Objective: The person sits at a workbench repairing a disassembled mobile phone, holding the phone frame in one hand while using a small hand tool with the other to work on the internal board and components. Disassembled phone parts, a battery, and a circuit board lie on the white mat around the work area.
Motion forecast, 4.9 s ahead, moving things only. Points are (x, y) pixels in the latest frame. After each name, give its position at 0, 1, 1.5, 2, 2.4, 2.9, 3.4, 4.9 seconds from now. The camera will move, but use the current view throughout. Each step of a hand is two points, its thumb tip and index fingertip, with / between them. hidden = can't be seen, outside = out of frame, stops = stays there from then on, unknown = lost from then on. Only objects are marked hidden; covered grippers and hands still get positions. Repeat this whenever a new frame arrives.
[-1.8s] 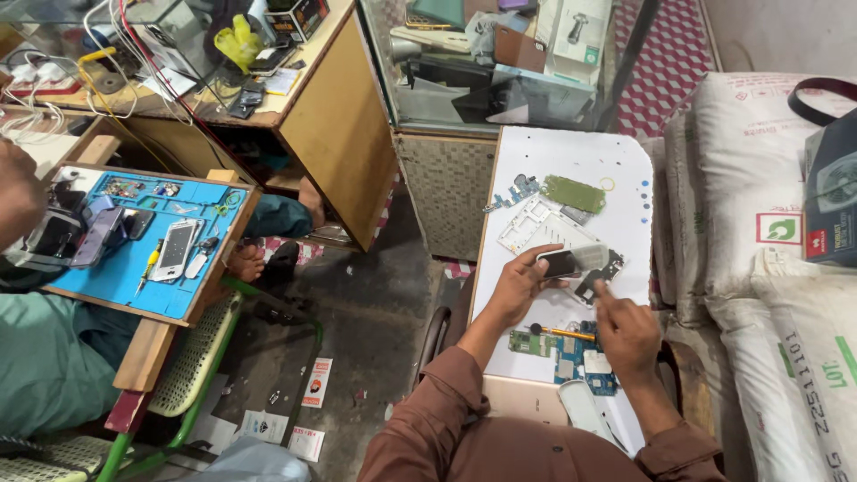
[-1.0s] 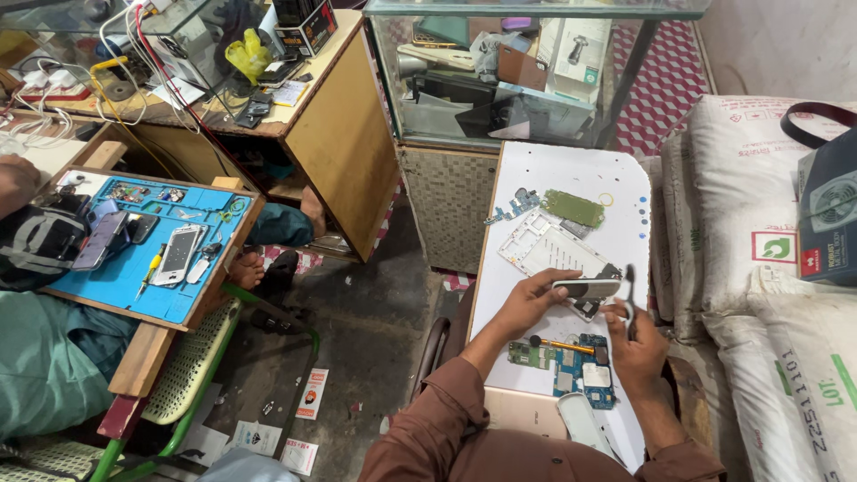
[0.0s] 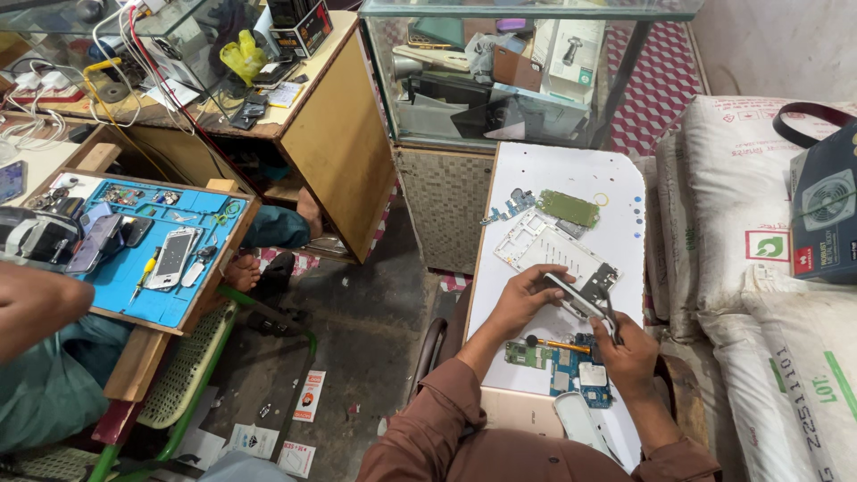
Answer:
small black and white phone: (576, 296) (563, 284) (559, 285) (562, 290) stops
thin dark cleaning brush: (611, 319) (618, 303) (606, 304) (584, 306) stops
left hand: (560, 294)/(565, 272) (554, 287)/(548, 249) (548, 279)/(550, 246) (553, 288)/(561, 253) (554, 291)/(562, 256) stops
right hand: (593, 320)/(601, 315) (612, 314)/(614, 292) (598, 319)/(607, 290) (588, 323)/(582, 299) (586, 323)/(583, 303) (589, 318)/(588, 296) stops

